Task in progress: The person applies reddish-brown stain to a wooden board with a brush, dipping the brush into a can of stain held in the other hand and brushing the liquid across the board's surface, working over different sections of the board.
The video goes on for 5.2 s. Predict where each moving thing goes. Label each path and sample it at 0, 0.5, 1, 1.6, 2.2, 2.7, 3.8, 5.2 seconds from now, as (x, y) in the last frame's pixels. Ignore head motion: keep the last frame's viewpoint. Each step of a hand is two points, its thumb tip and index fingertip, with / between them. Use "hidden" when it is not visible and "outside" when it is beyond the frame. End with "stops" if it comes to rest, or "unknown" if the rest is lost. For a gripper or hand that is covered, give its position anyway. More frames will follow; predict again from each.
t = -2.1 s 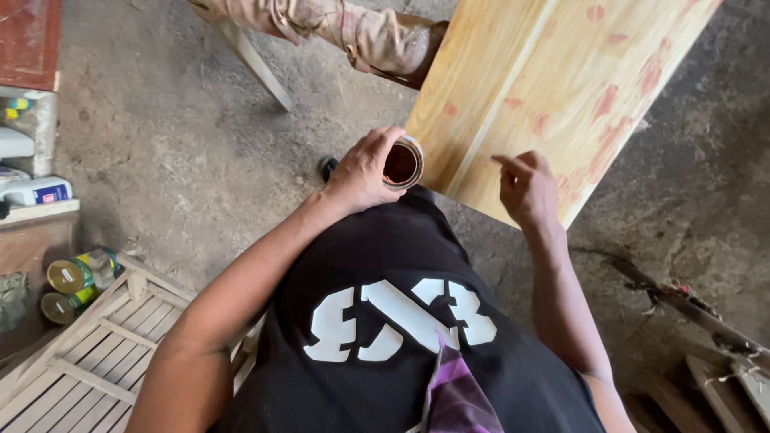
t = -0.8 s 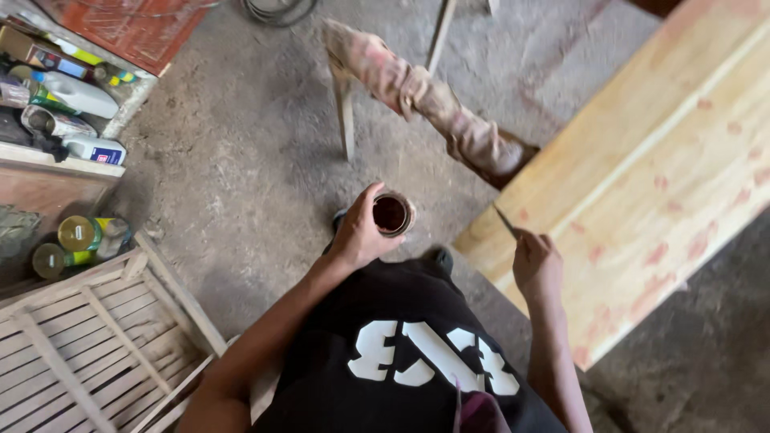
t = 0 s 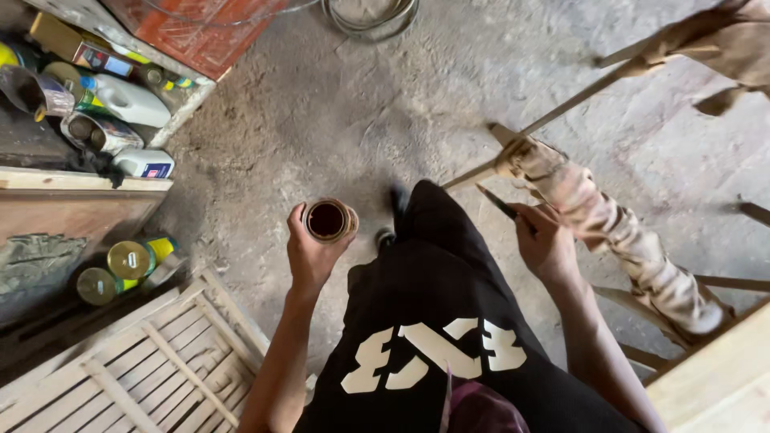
small metal can of reddish-brown stain: (327, 220) outside outside outside outside outside outside outside
thin black-handled brush-like applicator: (503, 207) outside outside outside outside outside outside outside
left hand: (352, 233)/(303, 203) (372, 19)/outside outside outside outside outside outside outside
right hand: (521, 220)/(513, 208) outside outside outside outside outside outside outside

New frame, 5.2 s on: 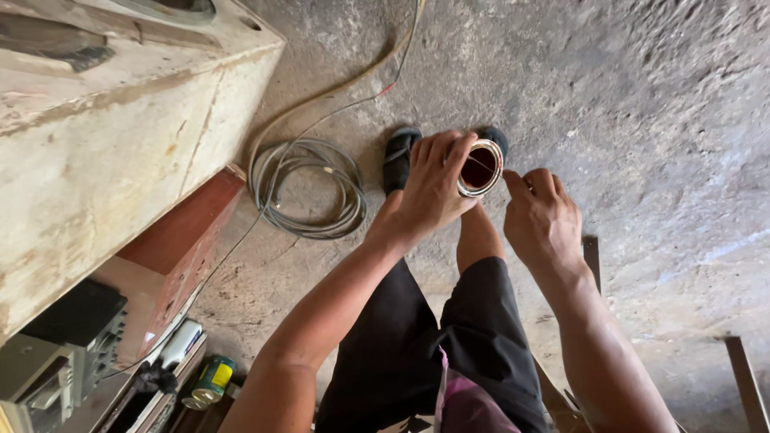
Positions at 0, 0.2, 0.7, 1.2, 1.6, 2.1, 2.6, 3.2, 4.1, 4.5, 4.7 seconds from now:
small metal can of reddish-brown stain: (478, 167) (475, 163) (454, 176) (535, 379) outside outside outside outside outside outside outside
thin black-handled brush-like applicator: (498, 173) (492, 173) (468, 184) (544, 385) outside outside outside outside outside outside outside
left hand: (479, 183)/(476, 130) (473, 186)/(469, 131) (463, 194)/(448, 145) (522, 378)/(577, 368) outside outside outside outside outside outside outside
right hand: (517, 191)/(502, 162) (512, 198)/(497, 172) (489, 204)/(477, 186) (540, 414)/(548, 390) outside outside outside outside outside outside outside

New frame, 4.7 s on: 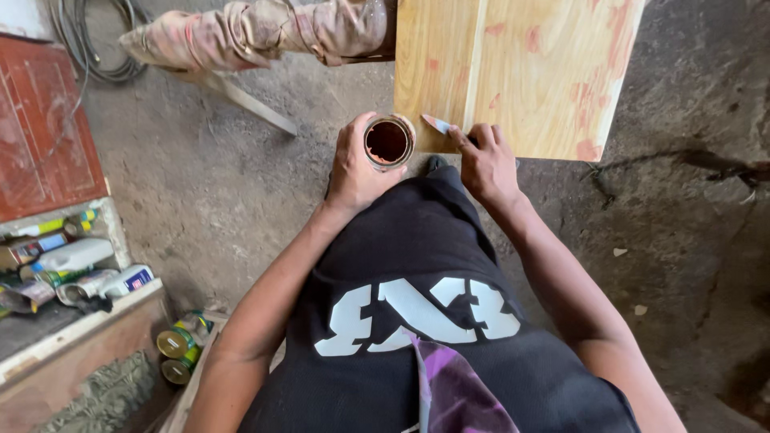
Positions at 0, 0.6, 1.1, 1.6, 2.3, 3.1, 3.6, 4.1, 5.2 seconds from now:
small metal can of reddish-brown stain: (387, 141) (353, 156) (362, 154) (350, 163) (347, 187) (394, 143) (444, 100) (423, 84) (403, 81)
thin black-handled brush-like applicator: (450, 130) (435, 141) (441, 144) (479, 122) (485, 146) (539, 106) (493, 84) (523, 40) (494, 40)
left hand: (401, 168)/(372, 113) (377, 178)/(329, 131) (381, 179)/(337, 127) (375, 183)/(325, 142) (368, 204)/(324, 166) (418, 164)/(375, 120) (455, 108)/(428, 67) (449, 100)/(410, 61) (446, 93)/(378, 48)
right hand: (472, 150)/(452, 129) (464, 140)/(447, 133) (469, 137)/(451, 132) (491, 139)/(479, 130) (487, 163)/(478, 150) (575, 128)/(553, 108) (532, 80)/(516, 65) (565, 31)/(556, 31) (511, 47)/(486, 42)

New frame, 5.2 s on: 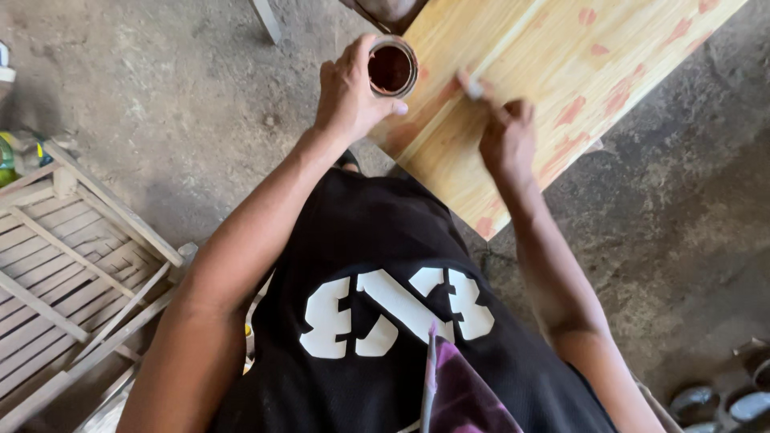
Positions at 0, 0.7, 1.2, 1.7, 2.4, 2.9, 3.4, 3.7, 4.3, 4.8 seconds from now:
thin black-handled brush-like applicator: (480, 95) (482, 90) (471, 93) (482, 83) (466, 65) (451, 75) (499, 25) (530, 44) (513, 78) (492, 134)
left hand: (416, 106)/(387, 22) (411, 105)/(385, 26) (413, 103)/(386, 25) (413, 102)/(382, 25) (413, 105)/(381, 25) (415, 106)/(382, 28) (413, 104)/(383, 23) (411, 103)/(380, 24) (410, 97)/(379, 17) (401, 93)/(372, 18)
right hand: (488, 111)/(473, 92) (483, 110)/(469, 93) (493, 96)/(471, 77) (482, 81)/(463, 74) (470, 69)/(453, 53) (463, 66)/(444, 55) (499, 36)/(488, 16) (531, 56)/(516, 39) (509, 80)/(491, 63) (497, 128)/(484, 118)

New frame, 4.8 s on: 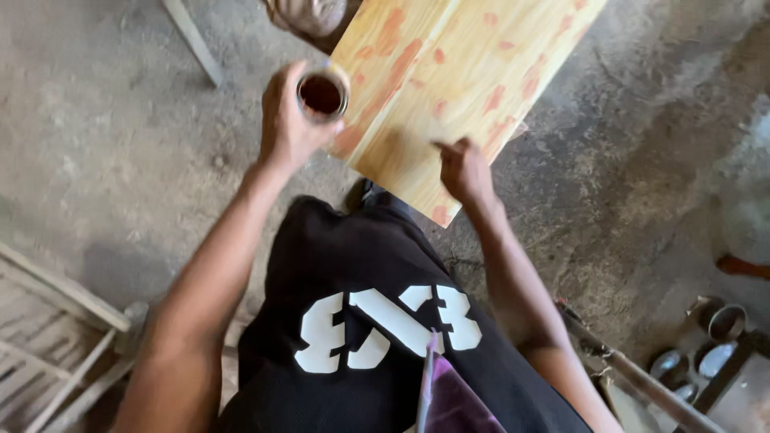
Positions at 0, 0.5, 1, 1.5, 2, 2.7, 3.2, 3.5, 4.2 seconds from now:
small metal can of reddish-brown stain: (321, 94) (321, 212) (446, 187) (571, 142) (515, 64) (480, 40) (477, 36) (473, 40) (479, 30)
thin black-handled brush-like applicator: (438, 144) (484, 233) (494, 187) (588, 136) (620, 17) outside outside outside outside
left hand: (347, 113)/(309, 43) (341, 231)/(300, 189) (454, 205)/(438, 161) (567, 162)/(568, 112) (541, 78)/(494, 42) (493, 3)/(464, 2) (483, 6)/(462, 13) (479, 14)/(460, 17) (482, 4)/(465, 0)
right hand: (441, 138)/(428, 131) (501, 254)/(495, 236) (530, 200)/(516, 183) (601, 141)/(599, 140) (664, 15)/(657, 10) outside outside outside outside

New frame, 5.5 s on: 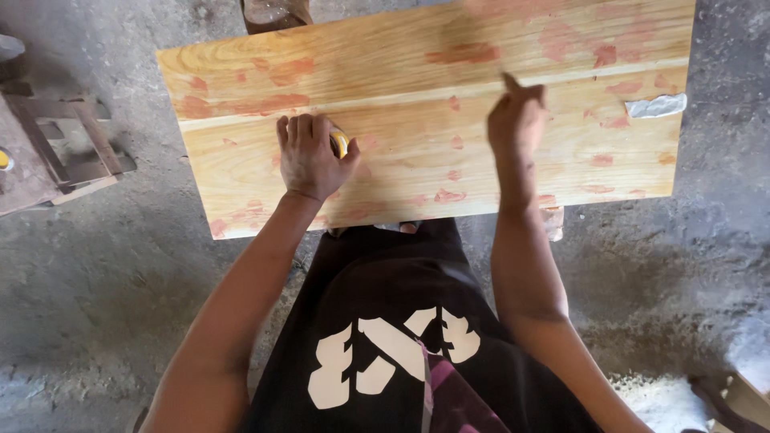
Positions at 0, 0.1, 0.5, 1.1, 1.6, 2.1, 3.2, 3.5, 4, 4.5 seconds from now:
thin black-handled brush-like applicator: (507, 78) (519, 80) (480, 80) (493, 71) (539, 70) (471, 61) (467, 54) (485, 63) (503, 43) (556, 82)
left hand: (361, 132)/(337, 116) (363, 133)/(337, 118) (358, 130)/(332, 117) (359, 129)/(334, 113) (357, 127)/(333, 114) (352, 124)/(328, 111) (354, 123)/(332, 110) (354, 120)/(331, 105) (356, 117)/(333, 102) (359, 115)/(336, 99)
right hand: (498, 82)/(495, 48) (512, 83)/(515, 53) (503, 89)/(484, 57) (514, 84)/(495, 44) (538, 76)/(530, 42) (482, 68)/(469, 38) (486, 47)/(480, 35) (490, 71)/(479, 44) (499, 33)/(481, 5) (551, 77)/(550, 52)

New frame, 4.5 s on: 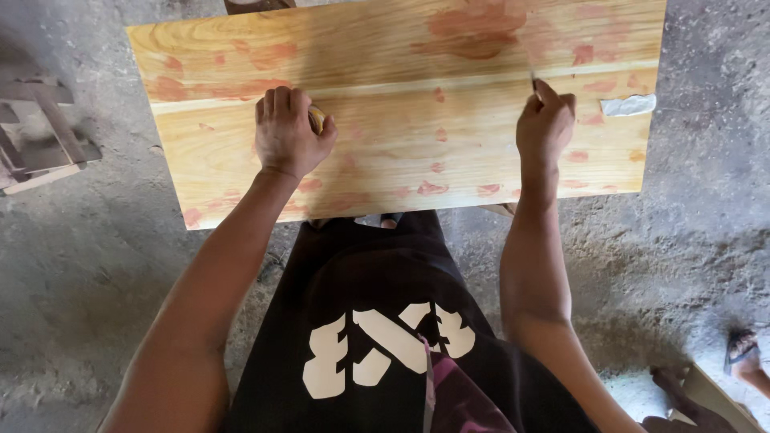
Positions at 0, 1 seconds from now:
thin black-handled brush-like applicator: (534, 79) (467, 106)
right hand: (530, 75)/(529, 49) (485, 98)/(474, 72)

